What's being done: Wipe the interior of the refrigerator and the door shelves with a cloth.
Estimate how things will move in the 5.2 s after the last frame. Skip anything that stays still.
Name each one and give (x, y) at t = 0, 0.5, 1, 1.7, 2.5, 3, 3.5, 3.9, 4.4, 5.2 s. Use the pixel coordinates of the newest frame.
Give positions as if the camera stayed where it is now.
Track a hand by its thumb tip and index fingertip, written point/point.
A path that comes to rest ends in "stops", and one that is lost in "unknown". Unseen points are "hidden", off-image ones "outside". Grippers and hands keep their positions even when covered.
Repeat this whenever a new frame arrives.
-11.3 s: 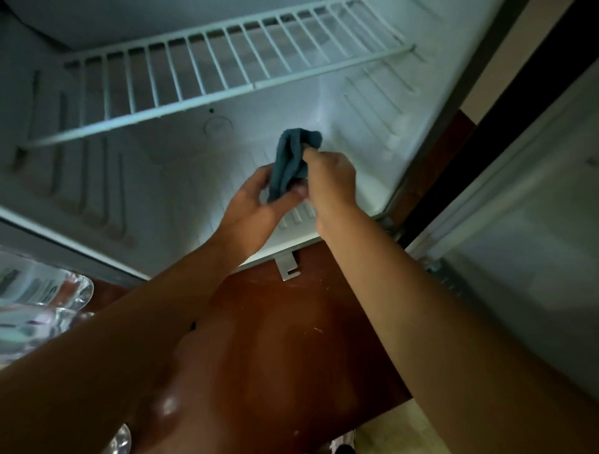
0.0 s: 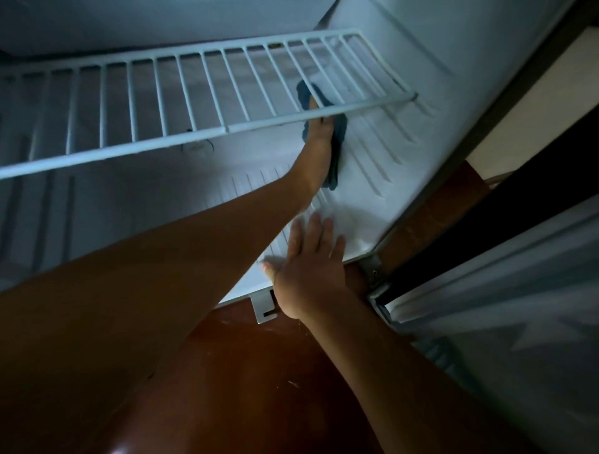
dark blue cloth: hidden (344, 186) (358, 228) hidden hidden hidden hidden outside hidden (595, 312)
mini refrigerator door: (519, 314) (519, 314) (519, 314) (519, 314) outside outside outside outside outside outside

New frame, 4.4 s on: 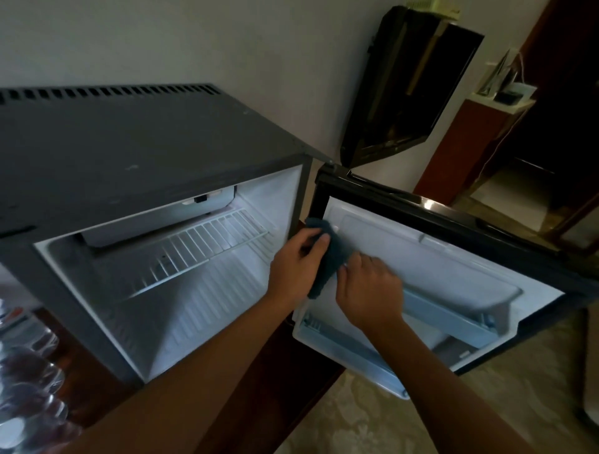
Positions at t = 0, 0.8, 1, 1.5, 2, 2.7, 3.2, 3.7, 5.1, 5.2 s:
dark blue cloth: (327, 253) (315, 282) (318, 281) (320, 275) (312, 296) (316, 288) (302, 313) (300, 318) (345, 222) (348, 223)
mini refrigerator door: (431, 286) (447, 275) (449, 271) (453, 265) (456, 267) (453, 260) (458, 263) (451, 258) (408, 282) (403, 280)
left hand: (324, 236)/(326, 231) (308, 281)/(309, 268) (314, 280)/(312, 261) (317, 281)/(310, 262) (315, 305)/(302, 287) (320, 296)/(305, 277) (316, 326)/(297, 303) (311, 331)/(300, 309) (350, 236)/(343, 216) (356, 241)/(349, 224)
right hand: (344, 263)/(352, 272) (340, 258)/(355, 271) (340, 257)/(354, 271) (341, 257)/(355, 273) (340, 259)/(354, 276) (341, 257)/(355, 273) (341, 257)/(355, 272) (343, 257)/(357, 274) (353, 285)/(359, 273) (376, 292)/(383, 281)

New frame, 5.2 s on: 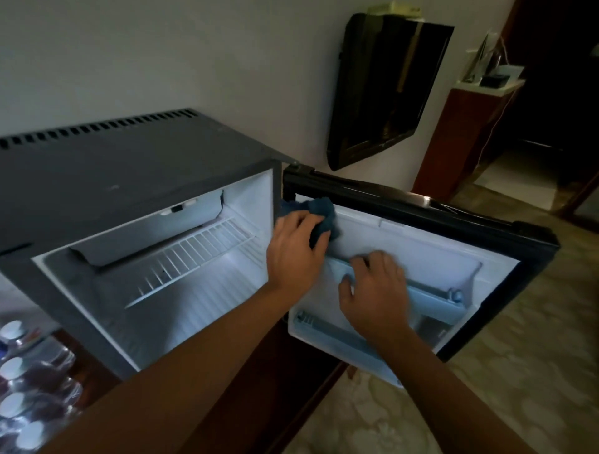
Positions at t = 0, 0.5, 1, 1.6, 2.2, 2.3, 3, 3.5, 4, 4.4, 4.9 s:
dark blue cloth: (316, 216) (350, 229) (361, 238) (343, 231) (372, 250) (363, 247) (350, 247) (362, 259) (401, 277) (374, 267) (368, 264)
mini refrigerator door: (402, 271) (403, 274) (402, 276) (398, 277) (400, 280) (398, 280) (400, 283) (397, 287) (400, 291) (392, 289) (394, 286)
left hand: (325, 232)/(318, 218) (358, 234)/(349, 225) (365, 245)/(362, 232) (347, 234)/(337, 224) (373, 258)/(373, 242) (361, 258)/(365, 244) (351, 258)/(353, 244) (362, 267)/(360, 261) (402, 280)/(399, 275) (371, 271)/(374, 269) (366, 266)/(368, 265)
right hand: (350, 277)/(358, 268) (377, 294)/(384, 286) (375, 305)/(382, 281) (382, 312)/(386, 278) (386, 313)/(388, 280) (387, 312)/(388, 279) (416, 319)/(413, 288) (411, 323)/(409, 293) (415, 323)/(411, 296) (401, 335)/(407, 301) (413, 330)/(413, 295)

